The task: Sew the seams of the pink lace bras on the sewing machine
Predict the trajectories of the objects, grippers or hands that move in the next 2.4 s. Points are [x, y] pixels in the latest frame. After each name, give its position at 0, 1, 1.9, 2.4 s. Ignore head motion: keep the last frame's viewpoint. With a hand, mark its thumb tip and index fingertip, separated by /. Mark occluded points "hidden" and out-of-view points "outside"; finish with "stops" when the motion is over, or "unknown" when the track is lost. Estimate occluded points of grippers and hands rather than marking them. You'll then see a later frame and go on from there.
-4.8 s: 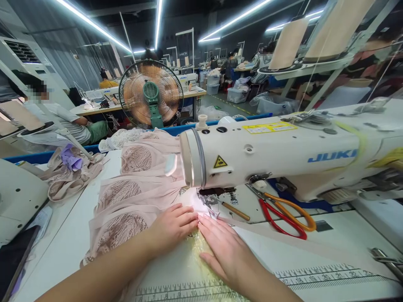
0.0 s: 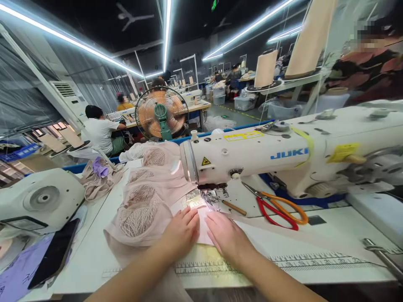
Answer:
pink lace bra: [148, 228] [149, 216] [148, 213] [149, 208]
left hand: [197, 229]/[203, 217] [203, 220]/[201, 220] [203, 214]/[203, 203] [197, 224]/[204, 216]
right hand: [210, 227]/[204, 220] [223, 251]/[212, 242] [222, 253]/[213, 240] [209, 236]/[200, 225]

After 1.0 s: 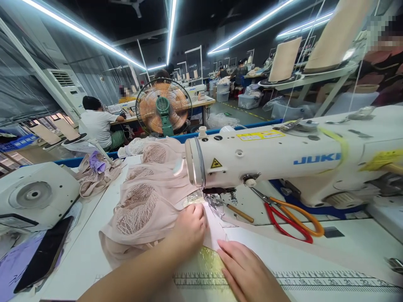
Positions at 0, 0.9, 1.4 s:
pink lace bra: [146, 220] [146, 216] [146, 211]
left hand: [205, 225]/[202, 225] [205, 219]/[205, 206] [199, 230]/[206, 221]
right hand: [229, 265]/[216, 253] [227, 265]/[216, 250] [211, 245]/[202, 231]

